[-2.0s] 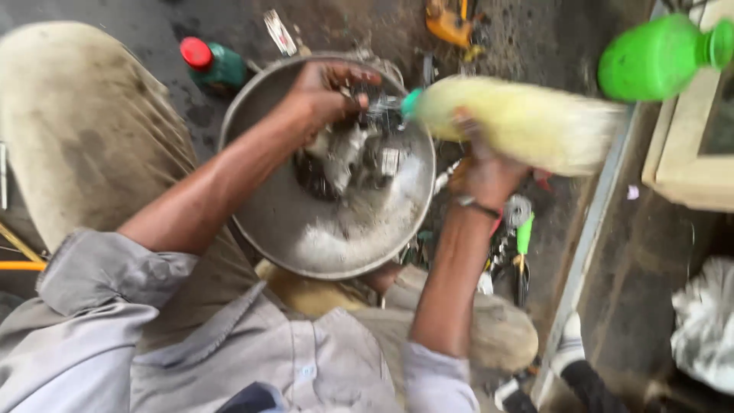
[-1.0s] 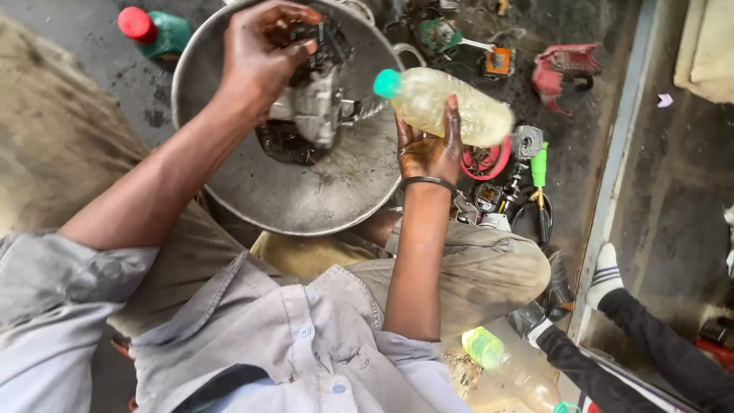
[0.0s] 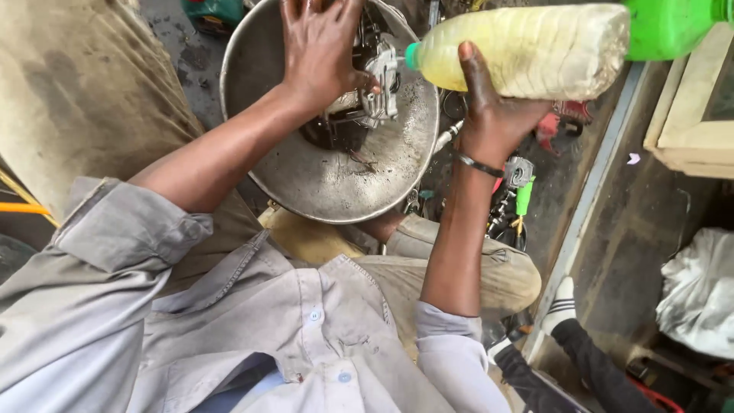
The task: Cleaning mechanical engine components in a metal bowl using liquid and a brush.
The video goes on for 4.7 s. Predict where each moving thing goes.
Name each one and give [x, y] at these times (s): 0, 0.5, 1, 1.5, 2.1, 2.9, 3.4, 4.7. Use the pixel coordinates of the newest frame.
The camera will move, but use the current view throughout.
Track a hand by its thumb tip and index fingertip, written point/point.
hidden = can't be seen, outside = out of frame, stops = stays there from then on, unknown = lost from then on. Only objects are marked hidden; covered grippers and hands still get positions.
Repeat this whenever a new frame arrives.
metal engine block with black cover: [359, 78] [348, 83] [344, 93] [368, 37] [373, 17] [339, 33] [344, 21] [321, 23]
clear bottle of yellowish liquid with teal cap: [522, 53] [491, 76] [485, 119] [534, 85] [502, 105] [505, 109] [558, 128] [496, 152]
left hand: [373, 86]/outside [365, 78]/outside [359, 54]/[319, 19] outside outside outside/[332, 10] outside [210, 10]/outside
right hand: [444, 61]/[499, 41] [448, 82]/[509, 67] [454, 116]/[512, 104] [482, 75]/[562, 64] [472, 92]/[545, 94] [452, 97]/[517, 93] [511, 104]/[568, 106] [491, 150]/[476, 116]

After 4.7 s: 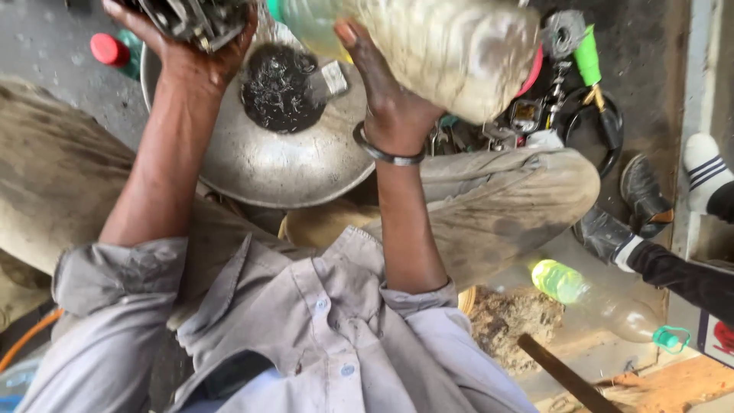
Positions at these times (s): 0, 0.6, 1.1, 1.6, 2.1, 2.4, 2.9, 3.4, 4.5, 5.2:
metal engine block with black cover: [197, 18] [190, 16] outside outside outside [220, 9] [234, 11] [227, 8] [255, 23] [259, 24]
clear bottle of yellowish liquid with teal cap: [413, 48] [400, 56] [465, 48] [570, 63] outside outside outside outside [491, 49] [483, 78]
left hand: [84, 75]/[129, 20] [48, 52]/outside [37, 23]/outside outside outside outside [199, 15]/outside [209, 28]/outside [260, 81]/outside [257, 47]/outside
right hand: [391, 54]/[375, 18] [357, 54]/[376, 20] [408, 41]/[469, 5] [466, 43]/outside [466, 13]/outside outside outside outside [456, 49]/[490, 40] [420, 73]/[443, 31]

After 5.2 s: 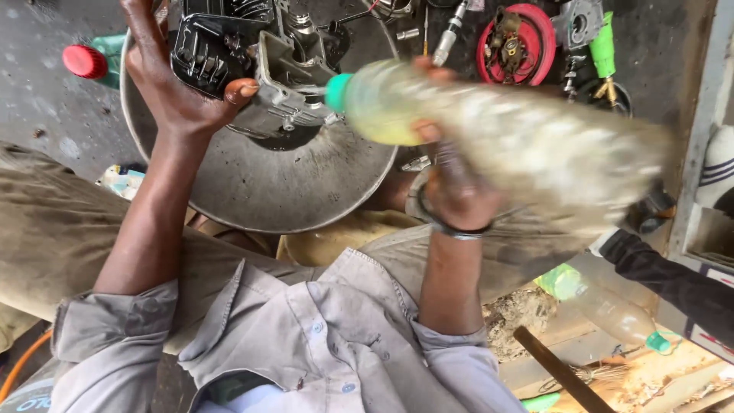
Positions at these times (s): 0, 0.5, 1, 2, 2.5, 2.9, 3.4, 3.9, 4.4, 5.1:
metal engine block with black cover: [252, 63] [254, 83] [277, 103] [158, 122] [210, 86] [294, 90] [258, 119] [252, 93] [239, 98] [230, 90]
clear bottle of yellowish liquid with teal cap: [499, 138] [516, 106] [533, 104] [458, 99] [437, 78] [422, 58] [384, 50] [419, 29] [398, 119] [518, 89]
left hand: [252, 90]/outside [191, 88]/[203, 8] [187, 91]/[259, 19] [142, 116]/[119, 77] [156, 89]/[139, 63] [269, 186]/[190, 32] [179, 89]/[204, 68] [207, 97]/[187, 38] [212, 88]/[175, 42] [254, 125]/[179, 39]
right hand: [430, 128]/[456, 85] [438, 100]/[512, 55] [430, 99]/[502, 47] [509, 96]/[478, 82] [461, 86]/[423, 56] [436, 62]/[417, 43] [386, 55]/[363, 24] [415, 42]/[400, 12] [325, 126]/[363, 63] [402, 102]/[459, 46]

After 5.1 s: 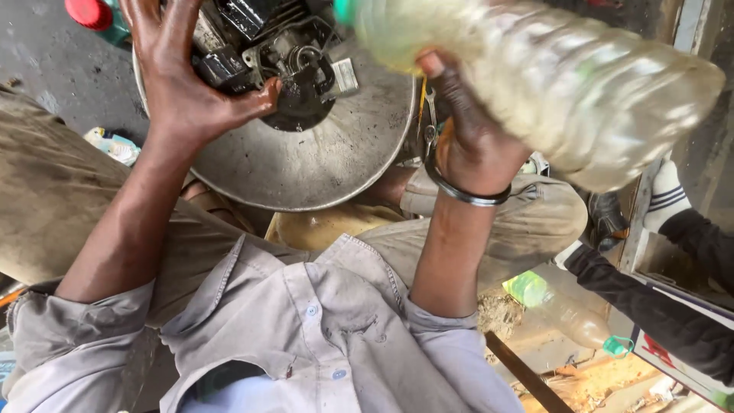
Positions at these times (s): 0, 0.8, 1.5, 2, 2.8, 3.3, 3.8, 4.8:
metal engine block with black cover: [258, 48] [206, 40] [204, 19] [249, 24] [272, 18] [269, 39] [227, 59] [279, 64]
clear bottle of yellowish liquid with teal cap: [533, 75] [518, 74] [581, 17] outside outside [561, 16] [481, 99] [479, 101]
left hand: [275, 87]/outside [227, 84]/[230, 58] [246, 78]/[270, 65] [271, 83]/[310, 75] [279, 87]/[321, 84] [264, 63]/outside [148, 54]/[179, 29] [169, 70]/[228, 35]
right hand: [430, 74]/[484, 33] [429, 79]/[436, 57] [436, 19]/outside outside outside [570, 11]/[548, 5] [480, 92]/[500, 87] [358, 56]/[346, 24]

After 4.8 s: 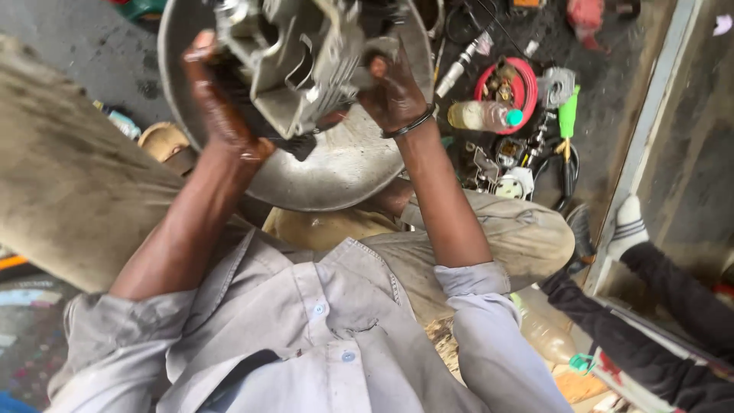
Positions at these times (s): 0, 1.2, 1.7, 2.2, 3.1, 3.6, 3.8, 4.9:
metal engine block with black cover: [300, 63] outside outside outside outside stops
small brush with metal ferrule: [352, 81] [352, 81] [331, 82] [318, 89] [333, 102] stops
round metal ring housing: hidden hidden hidden hidden outside [424, 29] [416, 36] [413, 57]
left hand: [197, 56]/[256, 28] [233, 12]/[288, 33] [253, 23]/[256, 28] [258, 28]/[253, 29] [289, 64]/[280, 53] [303, 104]/[300, 91] [277, 111]/[273, 99] [300, 110]/[303, 98]
right hand: [383, 66]/[373, 34] outside unknown

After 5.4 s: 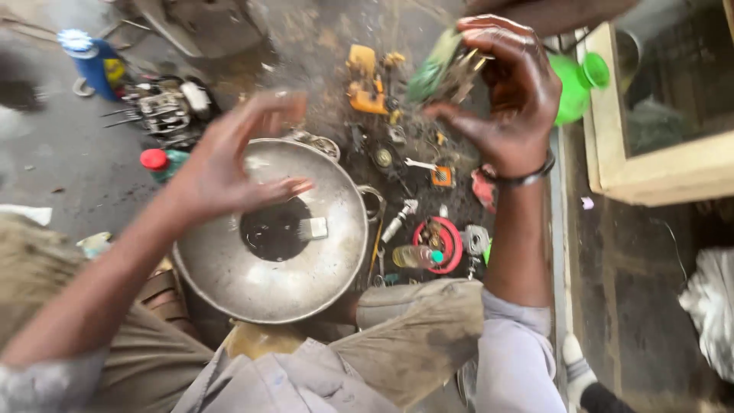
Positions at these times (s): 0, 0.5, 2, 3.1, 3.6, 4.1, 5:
green plastic gasket plate: [434, 67] [168, 147] [165, 161] [170, 152] [388, 168] [403, 168] [351, 131]
small metal carburetor: [464, 71] [124, 161] hidden [151, 122] [152, 142] [125, 175] [246, 190]
left hand: [306, 190]/[294, 102] [192, 196]/[150, 97] [107, 98]/[194, 139] [137, 104]/[171, 110] [135, 98]/[165, 123] [126, 128]/[133, 169] [253, 142]/[259, 189]
right hand: [424, 116]/[472, 35] [199, 168]/[219, 107] [206, 191]/[203, 142] [214, 156]/[218, 143] [404, 167]/[414, 161] [429, 171]/[429, 171] [315, 221]/[317, 206]

